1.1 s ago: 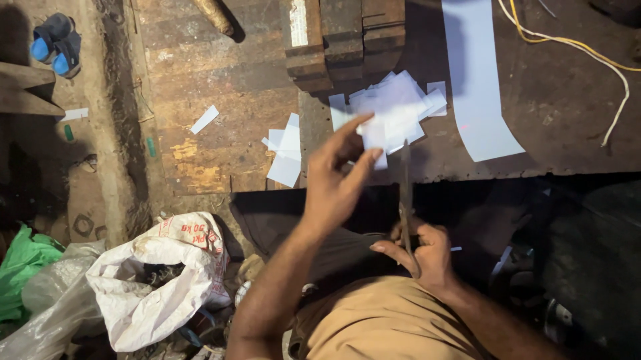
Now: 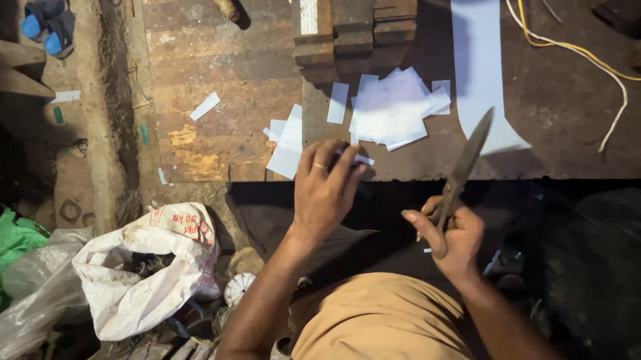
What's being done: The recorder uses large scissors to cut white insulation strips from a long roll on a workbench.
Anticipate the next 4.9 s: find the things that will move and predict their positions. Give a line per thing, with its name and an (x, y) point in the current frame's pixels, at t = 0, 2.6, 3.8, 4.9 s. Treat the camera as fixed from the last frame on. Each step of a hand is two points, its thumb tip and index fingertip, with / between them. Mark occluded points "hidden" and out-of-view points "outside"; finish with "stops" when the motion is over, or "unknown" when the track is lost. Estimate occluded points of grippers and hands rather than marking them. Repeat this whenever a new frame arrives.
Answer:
large metal scissors: (454, 185) (538, 153) (535, 317) (396, 248)
long white insulation strip: (479, 70) (479, 70) (514, 129) (262, 131)
narrow white insulation offcut: (361, 158) (347, 158) stops
right hand: (410, 215)/(420, 214) (477, 157)/(501, 149) (488, 225)/(518, 240) (361, 251)/(373, 237)

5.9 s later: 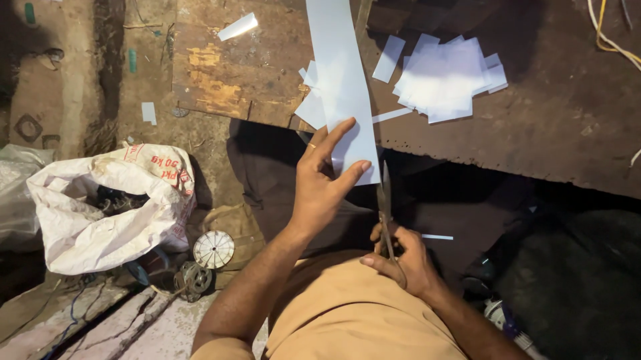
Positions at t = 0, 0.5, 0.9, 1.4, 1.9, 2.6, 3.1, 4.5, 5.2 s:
large metal scissors: (386, 218) (382, 214) (382, 214) (385, 208) (386, 210) (394, 214) (394, 214) (393, 203) (391, 196)
long white insulation strip: (343, 85) (341, 86) (343, 85) (344, 84) (345, 92) (349, 100) (352, 106) (356, 110) (357, 130)
left hand: (369, 165)/(354, 120) (372, 165)/(355, 122) (373, 166)/(356, 124) (375, 172)/(358, 130) (380, 187)/(361, 143) (377, 177)/(365, 126) (378, 192)/(369, 140) (375, 169)/(373, 123) (377, 170)/(367, 109)
right hand: (364, 260)/(375, 242) (361, 254)/(375, 242) (362, 255)/(376, 242) (365, 247)/(384, 244) (364, 239)/(383, 238) (368, 237)/(371, 218) (367, 228)/(370, 213) (365, 221)/(368, 210) (364, 222)/(373, 208)

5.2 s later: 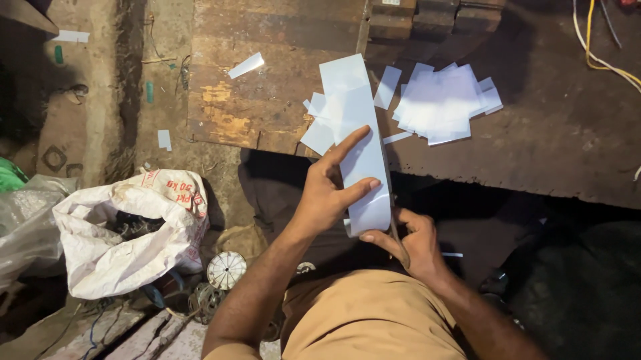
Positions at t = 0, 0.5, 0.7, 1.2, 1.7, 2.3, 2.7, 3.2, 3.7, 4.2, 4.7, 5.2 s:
large metal scissors: (393, 212) (391, 212) (387, 209) (392, 209) (399, 209) (401, 206) (446, 212) (457, 201) (500, 176) (478, 184) (457, 186) (444, 182)
long white insulation strip: (359, 148) (360, 157) (355, 152) (362, 158) (368, 168) (373, 170) (357, 164) (322, 186) (366, 213) (376, 228) (375, 234) (378, 235)
left hand: (378, 186)/(368, 129) (375, 190)/(372, 147) (371, 163)/(362, 105) (381, 180)/(369, 124) (388, 196)/(381, 137) (388, 181)/(383, 127) (374, 180)/(312, 104) (268, 158)/(273, 140) (390, 205)/(396, 169) (397, 213)/(411, 215) (396, 220)/(412, 223) (402, 214)/(413, 224)
right hand: (366, 237)/(375, 224) (367, 240)/(374, 223) (364, 243)/(378, 233) (364, 233)/(370, 215) (368, 231)/(376, 214) (369, 230)/(376, 208) (383, 225)/(406, 200) (408, 238)/(413, 219) (436, 197)/(444, 178) (420, 200)/(440, 175) (414, 193)/(429, 177) (404, 197)/(414, 184)

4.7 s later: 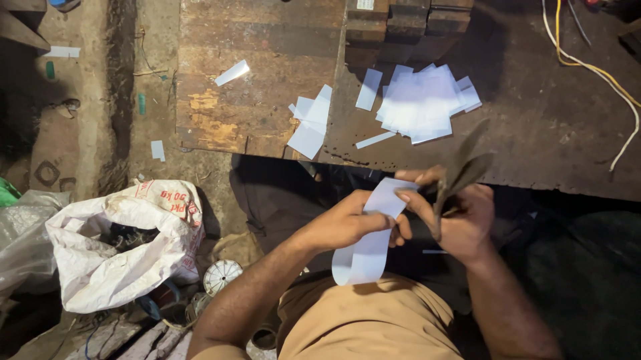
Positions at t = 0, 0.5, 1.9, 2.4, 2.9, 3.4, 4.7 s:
large metal scissors: (447, 185) (435, 182) (392, 222) (396, 225) (460, 175) (470, 153) (467, 192)
long white insulation strip: (369, 235) (371, 236) (292, 165) (292, 163) (307, 171) (333, 196) (329, 190)
left hand: (389, 221)/(405, 223) (394, 214)/(406, 224) (264, 153)/(283, 143) (253, 149)/(270, 140) (272, 149)/(288, 144) (371, 209)/(371, 173) (393, 187)/(389, 151)
right hand: (405, 193)/(419, 176) (396, 197)/(405, 184) (455, 249)/(379, 271) (447, 270)/(394, 281) (406, 207)/(413, 185) (406, 192)/(422, 173) (411, 212)/(422, 207)

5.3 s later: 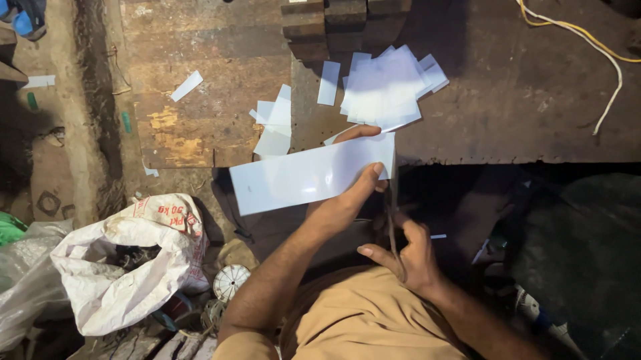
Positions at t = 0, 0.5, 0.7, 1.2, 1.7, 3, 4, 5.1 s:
large metal scissors: (392, 205) (395, 199) (396, 201) (402, 212) (469, 149) (383, 182) (382, 173) (461, 153)
long white insulation strip: (312, 175) (314, 178) (312, 179) (326, 173) (323, 189) (315, 141) (316, 134) (315, 191)
left hand: (380, 166)/(375, 132) (383, 166)/(378, 132) (382, 166)/(377, 132) (392, 171)/(390, 137) (392, 183)/(388, 148) (370, 130)/(365, 94) (366, 123)/(360, 88) (375, 177)/(374, 141)
right hand: (363, 251)/(378, 232) (369, 244)/(384, 233) (369, 245)/(384, 233) (370, 248)/(389, 242) (406, 177)/(419, 163) (352, 221)/(372, 205) (356, 209)/(379, 206) (397, 176)/(411, 159)

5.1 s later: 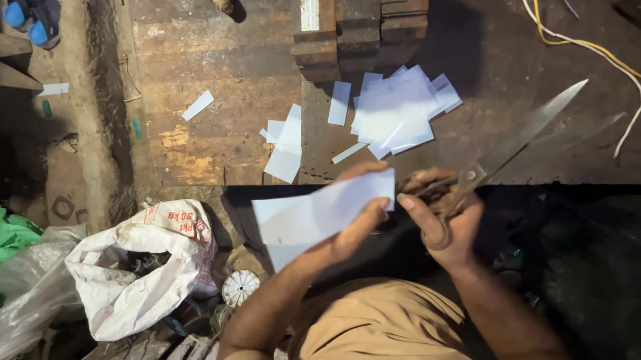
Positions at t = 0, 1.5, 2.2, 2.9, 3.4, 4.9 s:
large metal scissors: (473, 176) (391, 194) (392, 190) (442, 187) (471, 155) (388, 198)
long white insulation strip: (322, 213) (338, 153) (339, 150) (325, 180) (351, 199) (345, 153)
left hand: (383, 201)/(384, 163) (383, 151)/(380, 113) (383, 147)/(377, 108) (378, 176)/(375, 136) (385, 205)/(387, 168) (381, 155)/(375, 117)
right hand: (406, 197)/(421, 180) (361, 236)/(379, 216) (364, 231)/(389, 228) (395, 211)/(408, 201) (407, 184)/(421, 172) (362, 236)/(379, 220)

